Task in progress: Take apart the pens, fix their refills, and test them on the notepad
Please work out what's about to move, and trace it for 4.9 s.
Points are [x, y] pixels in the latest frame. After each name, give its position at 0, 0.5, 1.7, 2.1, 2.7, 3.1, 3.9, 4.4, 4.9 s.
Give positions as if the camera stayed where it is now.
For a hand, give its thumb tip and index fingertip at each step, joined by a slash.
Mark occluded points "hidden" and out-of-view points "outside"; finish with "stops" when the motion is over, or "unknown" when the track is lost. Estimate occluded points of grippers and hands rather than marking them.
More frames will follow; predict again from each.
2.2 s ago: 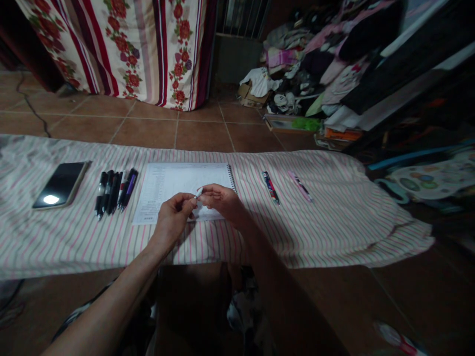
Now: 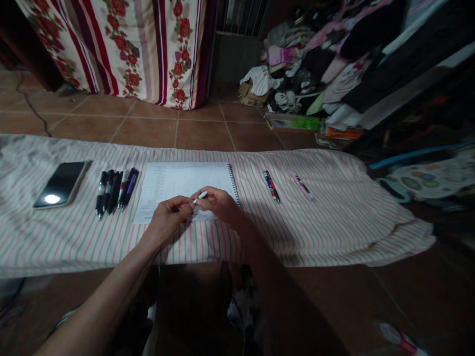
right hand: [197, 202]/[194, 199] [200, 196]/[196, 187] [199, 198]/[200, 202] [199, 195]/[202, 205] [200, 198]/[197, 195] [199, 200]/[195, 199] [198, 201]/[197, 200] [194, 202]/[199, 208] [191, 194]/[204, 212]

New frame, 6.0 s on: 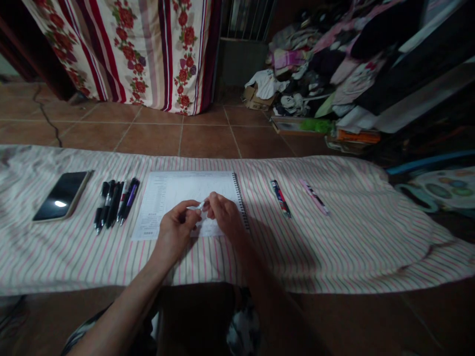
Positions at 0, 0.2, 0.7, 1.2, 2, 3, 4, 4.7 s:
left hand: [201, 212]/[201, 206] [201, 209]/[199, 206] [197, 214]/[193, 213] [200, 212]/[200, 207] [199, 213]/[197, 215] [198, 214]/[197, 214] [199, 213]/[200, 212] [204, 213]/[202, 215]
right hand: [210, 194]/[203, 207] [204, 202]/[197, 198] [200, 207]/[200, 211] [206, 199]/[204, 208] [201, 204]/[206, 214] [201, 206]/[204, 212] [207, 201]/[202, 198] [211, 198]/[206, 200]

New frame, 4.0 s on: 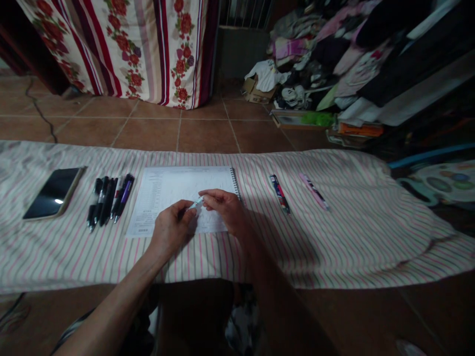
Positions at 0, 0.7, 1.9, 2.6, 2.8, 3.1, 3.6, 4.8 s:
left hand: [195, 209]/[197, 208] [200, 209]/[198, 211] [187, 211]/[193, 215] [185, 211]/[189, 207] [185, 212]/[189, 206] [186, 210]/[191, 212] [192, 213]/[192, 218] [186, 212]/[188, 221]
right hand: [204, 197]/[198, 194] [207, 194]/[202, 195] [200, 191]/[198, 192] [200, 191]/[198, 194] [199, 190]/[203, 200] [202, 187]/[197, 194] [199, 192]/[194, 189] [197, 193]/[193, 192]

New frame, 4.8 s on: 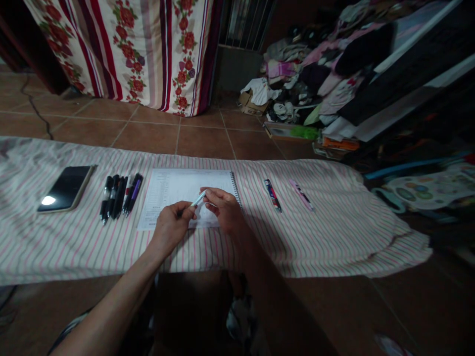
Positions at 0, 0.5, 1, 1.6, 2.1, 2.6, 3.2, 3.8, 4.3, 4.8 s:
pale mint and white pen: [194, 205] [201, 201] [205, 199] [194, 209] [192, 207] [193, 206] [193, 208] [195, 205] [188, 205] [193, 205]
left hand: [195, 208]/[196, 216] [195, 201]/[200, 206] [193, 204]/[198, 205] [201, 211]/[199, 221] [200, 209]/[197, 220] [199, 209]/[197, 221] [194, 211]/[195, 222] [200, 208]/[199, 216] [190, 208]/[189, 221] [198, 208]/[197, 217]
right hand: [206, 191]/[201, 190] [214, 184]/[212, 188] [222, 183]/[221, 186] [204, 194]/[198, 194] [202, 193]/[199, 195] [203, 192]/[196, 195] [201, 194]/[199, 199] [202, 193]/[196, 192] [197, 194]/[194, 195] [201, 191]/[195, 193]

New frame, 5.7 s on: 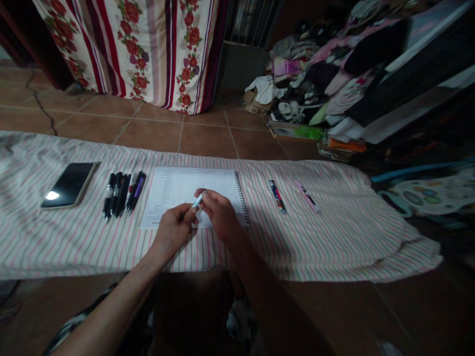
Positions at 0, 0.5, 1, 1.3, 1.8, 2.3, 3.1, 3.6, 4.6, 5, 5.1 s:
pale mint and white pen: [194, 206] [198, 206] [198, 206] [195, 208] [198, 205] [205, 199] [213, 203] [212, 206] [211, 212] stops
left hand: [197, 210]/[198, 221] [205, 207]/[203, 218] [204, 209]/[204, 218] [198, 211]/[201, 213] [203, 210]/[203, 209] [204, 212]/[204, 209] [208, 221]/[211, 211] [212, 230]/[213, 216] [214, 238]/[223, 227] stops
right hand: [203, 193]/[198, 194] [206, 194]/[199, 194] [207, 192]/[201, 193] [204, 194]/[199, 195] [203, 197]/[198, 189] [214, 190]/[210, 181] [221, 189]/[220, 184] [219, 191]/[216, 186] [212, 193]/[207, 193] stops

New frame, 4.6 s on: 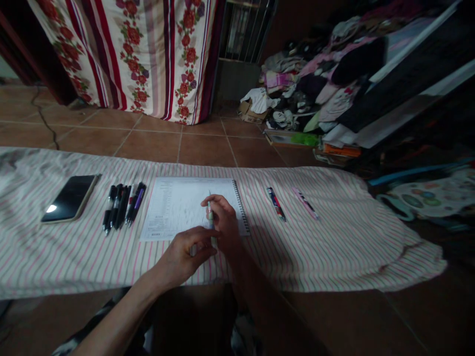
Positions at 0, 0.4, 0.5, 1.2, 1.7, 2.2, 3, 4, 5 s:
left hand: [215, 249]/[224, 236] [216, 248]/[223, 239] [216, 248]/[224, 239] [213, 249]/[221, 243] [215, 253]/[221, 241] [215, 251]/[222, 239] [212, 248]/[220, 243] [218, 257]/[225, 242] [220, 264]/[229, 246]
right hand: [212, 203]/[207, 203] [210, 202]/[206, 202] [210, 202]/[206, 202] [207, 204]/[203, 203] [207, 202]/[204, 201] [208, 202]/[205, 201] [205, 203]/[201, 200] [207, 204]/[204, 202] [212, 212]/[212, 214]

